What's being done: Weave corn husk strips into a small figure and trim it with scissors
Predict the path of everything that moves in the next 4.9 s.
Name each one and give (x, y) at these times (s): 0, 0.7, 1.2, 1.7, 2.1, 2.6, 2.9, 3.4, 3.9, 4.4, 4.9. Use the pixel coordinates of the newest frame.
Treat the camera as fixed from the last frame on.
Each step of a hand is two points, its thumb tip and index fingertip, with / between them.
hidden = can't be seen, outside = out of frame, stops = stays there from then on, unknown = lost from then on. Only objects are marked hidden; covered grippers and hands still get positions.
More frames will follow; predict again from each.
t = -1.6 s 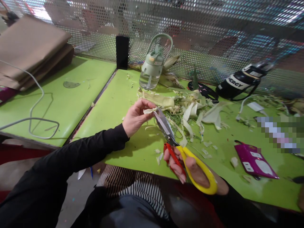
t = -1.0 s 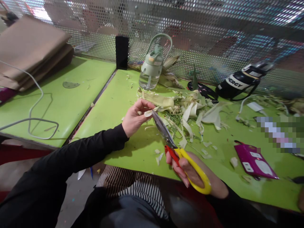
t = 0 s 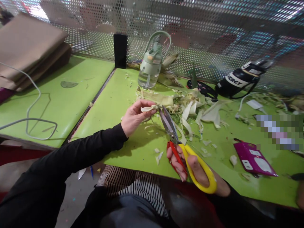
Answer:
scissors with red and yellow handles: (180, 145) (177, 144) (177, 144) (180, 134) (181, 128) (188, 132) (188, 132) (188, 132) (188, 132) (180, 128) (192, 130)
small woven corn husk figure: (152, 108) (152, 109) (152, 109) (152, 106) (153, 111) (159, 118) (163, 118) (161, 116) (154, 112) (154, 109) (156, 110)
left hand: (158, 110)/(153, 106) (159, 112)/(153, 107) (158, 111)/(153, 107) (156, 109)/(151, 105) (159, 112)/(154, 109) (163, 119)/(158, 116) (162, 119)/(160, 119) (166, 121)/(163, 125) (157, 113)/(159, 118) (156, 111)/(158, 116) (158, 108)/(160, 116)
right hand: (190, 154)/(168, 157) (176, 153)/(168, 155) (174, 151)/(169, 158) unknown

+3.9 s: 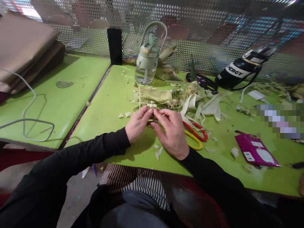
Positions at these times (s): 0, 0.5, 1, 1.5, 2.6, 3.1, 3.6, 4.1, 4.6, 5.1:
scissors with red and yellow handles: (185, 126) (180, 123) (192, 124) hidden (184, 136) (185, 145) (208, 144) (198, 143) stops
small woven corn husk figure: (152, 108) (152, 105) (154, 105) (150, 101) (155, 104) (152, 103) (159, 130) (158, 137) stops
left hand: (155, 108)/(157, 113) (154, 106)/(156, 111) (155, 103)/(158, 111) (152, 101)/(151, 104) (157, 107)/(153, 105) (155, 106)/(152, 102) (162, 131)/(166, 132) (163, 137)/(168, 139) (164, 137)/(166, 140) (162, 138)/(164, 140)
right hand: (154, 121)/(155, 108) (187, 133)/(190, 132) (194, 132)/(201, 127) unknown

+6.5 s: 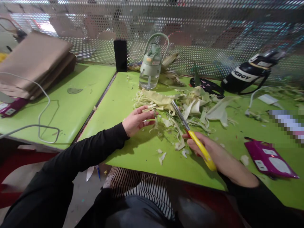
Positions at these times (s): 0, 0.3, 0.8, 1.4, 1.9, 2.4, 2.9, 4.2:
scissors with red and yellow handles: (190, 132) (188, 125) stops
small woven corn husk figure: (152, 111) (155, 113) (161, 116) (161, 122) (160, 123) (163, 119) (164, 122) (169, 114)
left hand: (156, 112)/(151, 109) (158, 117)/(154, 112) (161, 114)/(160, 116) (161, 120)/(156, 120) (161, 122)/(156, 123) (164, 119)/(161, 115) (164, 120)/(160, 120) (172, 114)/(165, 109)
right hand: (181, 138)/(182, 138) (186, 127)/(190, 122) (167, 119)/(166, 120) (164, 123)/(161, 127) (159, 123)/(163, 133) (162, 121)/(163, 118) (165, 119)/(164, 122) (171, 112)/(168, 112)

